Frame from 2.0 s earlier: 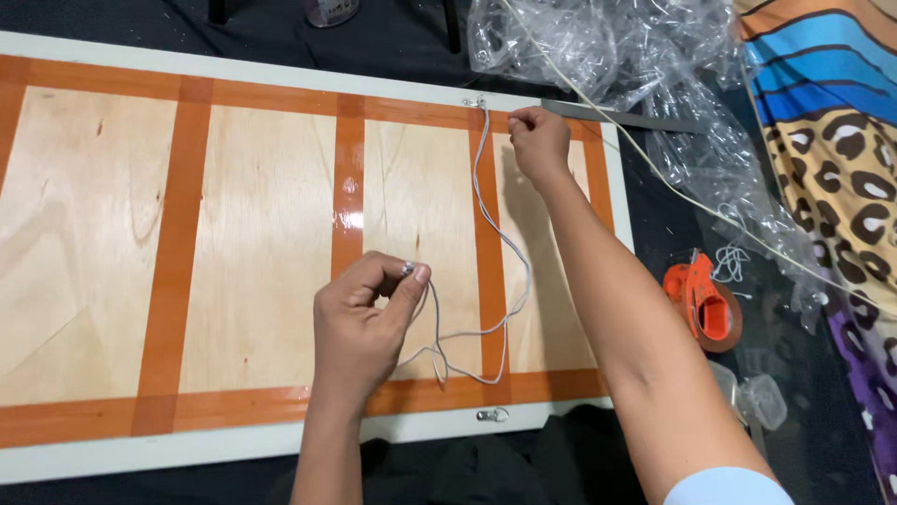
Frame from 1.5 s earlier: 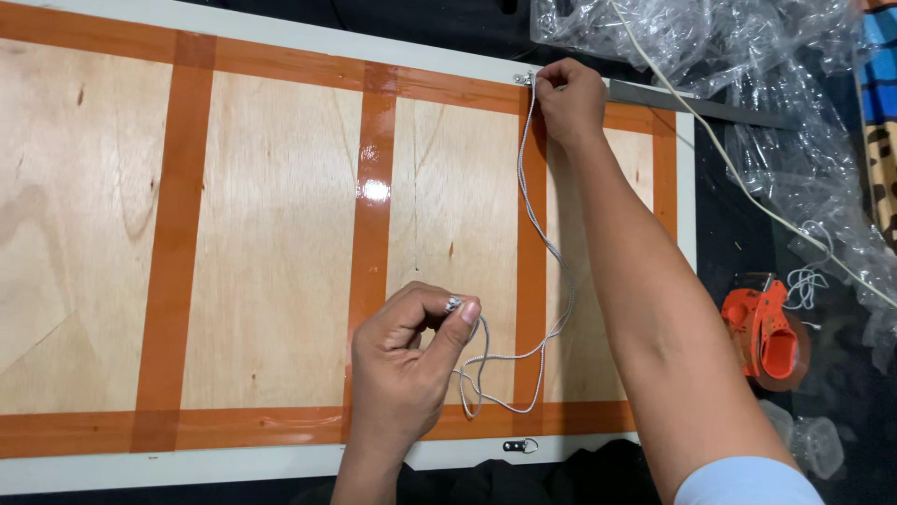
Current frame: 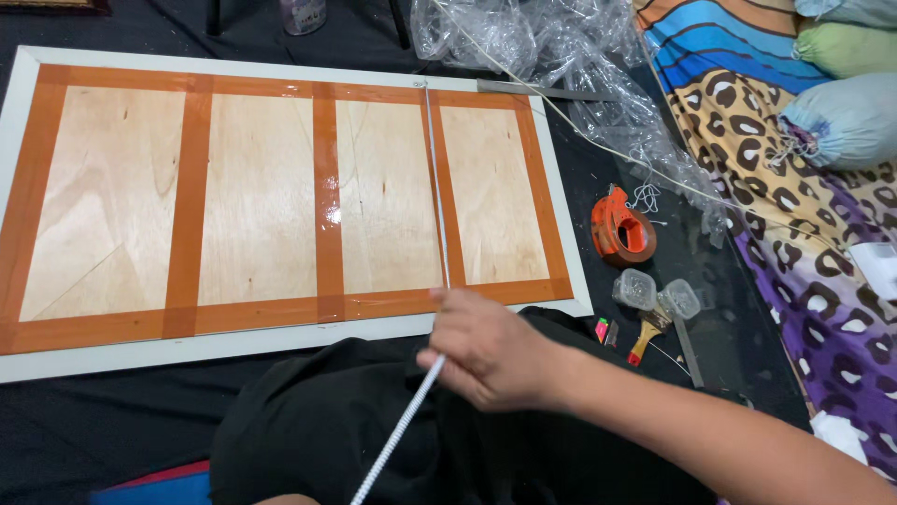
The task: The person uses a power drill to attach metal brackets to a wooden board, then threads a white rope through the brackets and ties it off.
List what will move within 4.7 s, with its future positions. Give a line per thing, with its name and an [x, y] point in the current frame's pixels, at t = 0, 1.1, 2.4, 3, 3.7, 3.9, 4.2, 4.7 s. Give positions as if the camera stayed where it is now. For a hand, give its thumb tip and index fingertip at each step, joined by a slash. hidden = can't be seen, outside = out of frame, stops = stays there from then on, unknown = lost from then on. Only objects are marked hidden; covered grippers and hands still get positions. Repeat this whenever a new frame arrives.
white rope: [446, 278] [530, 214] [564, 167] [604, 220] [591, 223] stops
left hand: [167, 250]/[167, 246] [467, 322]/[452, 328] [628, 209]/[620, 203] [462, 390]/[455, 388] [457, 354]/[441, 354] [457, 355]/[453, 354] [460, 354]/[460, 347] [460, 355]/[460, 344]
right hand: [427, 359]/[450, 355] [553, 241]/[558, 242] [474, 372]/[462, 370] [482, 322]/[487, 330] [480, 343]/[489, 346] stops

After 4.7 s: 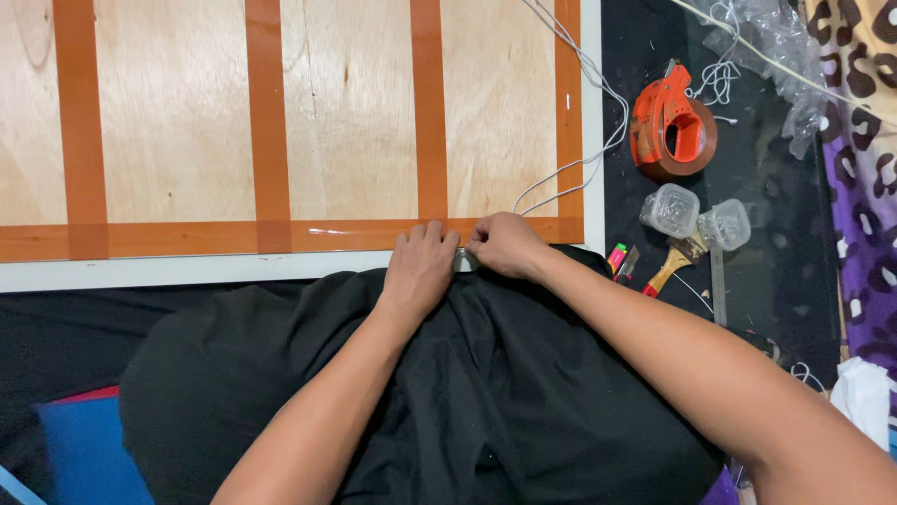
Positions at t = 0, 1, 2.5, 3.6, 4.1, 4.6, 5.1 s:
white rope: [625, 109] [625, 105] [590, 106] [574, 102] [575, 78] [593, 61] [582, 59]
left hand: [445, 255]/[446, 244] [434, 260]/[425, 245] [459, 261]/[451, 245] [484, 229]/[476, 233] [485, 220]/[481, 227] [480, 212]/[478, 217] [478, 214]/[476, 220]
right hand: [469, 247]/[477, 249] [446, 246]/[449, 252] [492, 167]/[487, 180] [539, 159]/[533, 171] [573, 94]/[602, 89] [604, 70]/[607, 78] [560, 110]/[553, 94]

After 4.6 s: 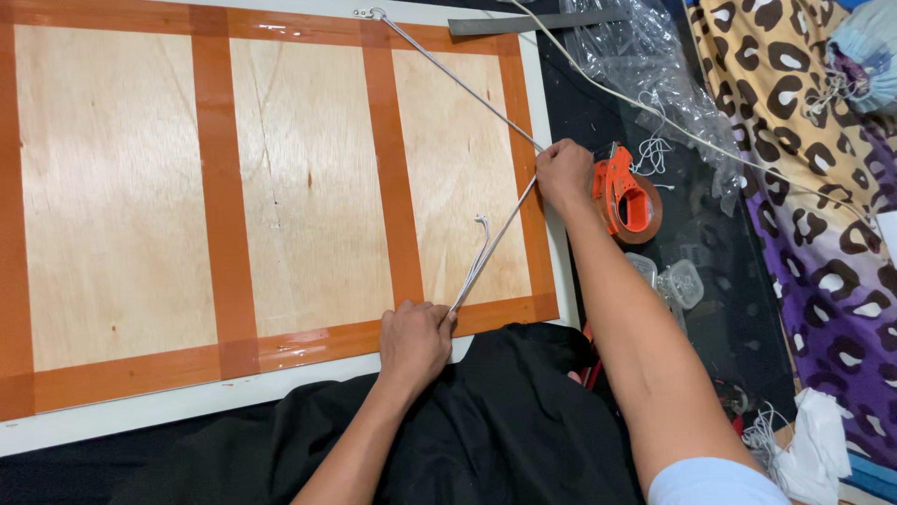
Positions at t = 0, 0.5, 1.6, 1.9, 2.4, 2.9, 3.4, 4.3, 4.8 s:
white rope: [540, 151] [534, 159] [527, 183] [527, 185] [523, 188] [516, 187] [511, 187] [479, 177] [470, 189]
right hand: [546, 151]/[550, 156] [516, 201]/[508, 186] [481, 292]/[472, 286] [485, 291]/[472, 283] [462, 319]/[461, 310] [467, 318]/[462, 295] [466, 326]/[464, 312] [462, 323]/[454, 313] [468, 312]/[463, 311]

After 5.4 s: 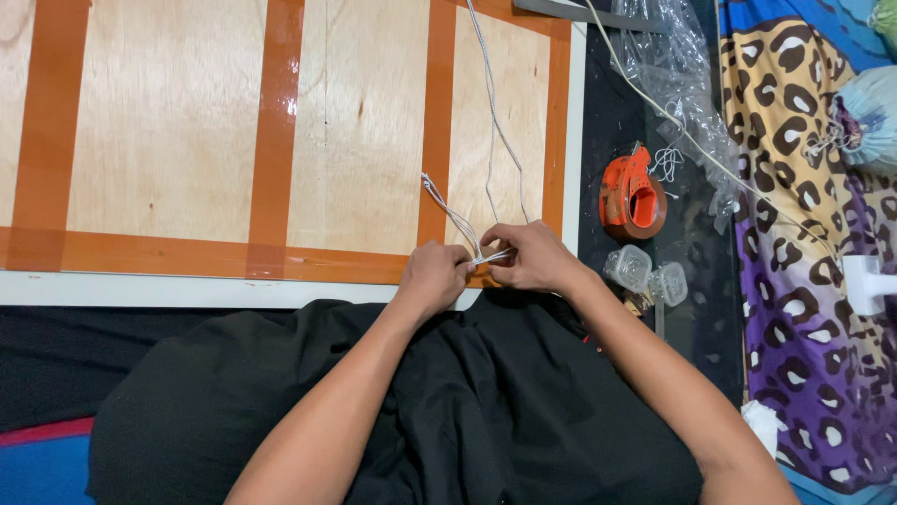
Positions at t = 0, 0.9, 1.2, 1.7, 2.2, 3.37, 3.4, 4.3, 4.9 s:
white rope: [496, 129] [495, 131] [493, 129] [491, 140] [485, 150] [477, 153] [476, 150] [474, 146] [473, 154]
left hand: [473, 264]/[468, 263] [474, 265]/[468, 265] [477, 266]/[468, 268] [475, 268]/[466, 266] [475, 271]/[475, 281] [469, 258]/[457, 259] [468, 257]/[457, 260] [470, 268]/[455, 271] [455, 273]/[456, 270]
right hand: [493, 271]/[488, 246] [482, 263]/[479, 255] [479, 269]/[479, 266] [476, 264]/[476, 272] [477, 257]/[478, 266] [470, 262]/[472, 268] [470, 261]/[471, 267] [472, 263]/[475, 267] [474, 273]/[471, 267]

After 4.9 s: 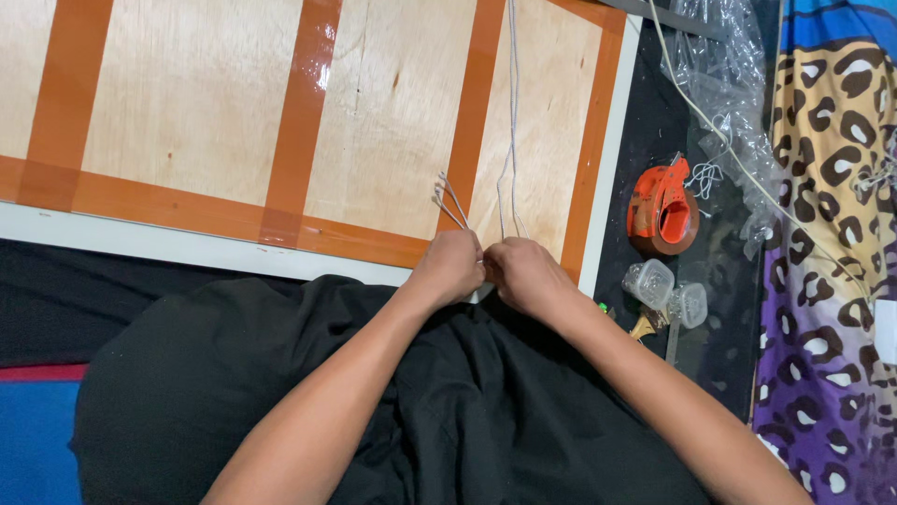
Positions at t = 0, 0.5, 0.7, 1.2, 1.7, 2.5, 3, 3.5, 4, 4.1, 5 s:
white rope: [512, 149] [513, 153] [514, 154] [518, 149] [511, 147] [508, 138] [507, 133] [508, 131] [512, 130] [509, 130] [552, 165]
left hand: [474, 267]/[475, 263] [495, 283]/[482, 276] [497, 273]/[484, 271] [495, 272]/[487, 276] [483, 271]/[470, 265] [473, 236]/[472, 253] [484, 228]/[471, 231] [487, 218]/[476, 220] [476, 250]/[448, 250] [481, 248]/[463, 249] [482, 246]/[475, 248]
right hand: [493, 270]/[491, 263] [496, 266]/[495, 263] [487, 258]/[487, 260] [494, 259]/[494, 261] [492, 264]/[493, 262] [491, 261]/[487, 255] [489, 258]/[485, 256] [478, 252]/[478, 252] [487, 249]/[486, 251] [486, 250]/[484, 252] [507, 270]/[522, 264]

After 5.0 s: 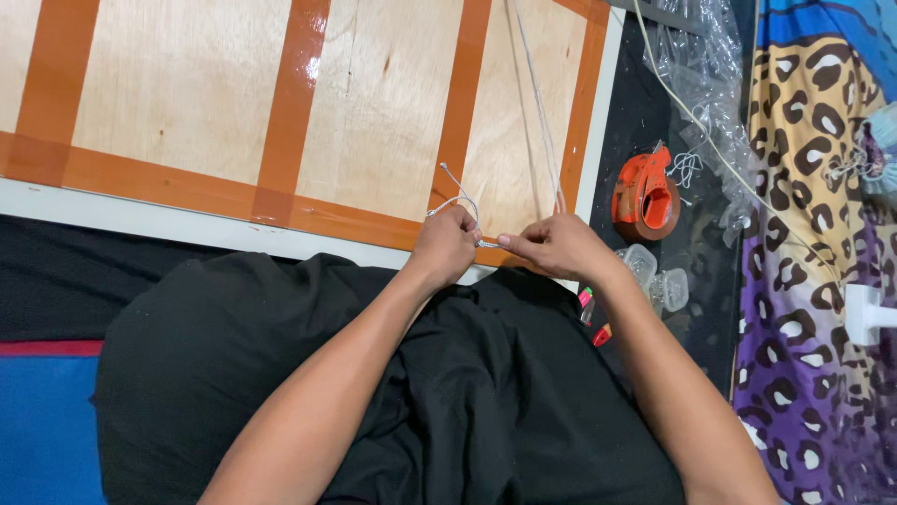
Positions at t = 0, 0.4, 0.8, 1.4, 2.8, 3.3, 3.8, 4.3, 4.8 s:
white rope: [548, 147] [538, 132] [538, 122] [534, 112] [530, 112] [532, 115] stops
left hand: [478, 229]/[470, 231] [478, 227]/[471, 229] [480, 227]/[472, 229] [479, 227]/[472, 230] [467, 249]/[467, 242] [487, 257]/[478, 262] [474, 235]/[478, 251] [479, 237]/[482, 256] [474, 224]/[471, 242]
right hand: [502, 252]/[517, 247] [486, 243]/[489, 236] [483, 247]/[491, 236] [484, 245]/[488, 237] [488, 254]/[485, 244] [489, 242]/[488, 243] [491, 241]/[482, 234] stops

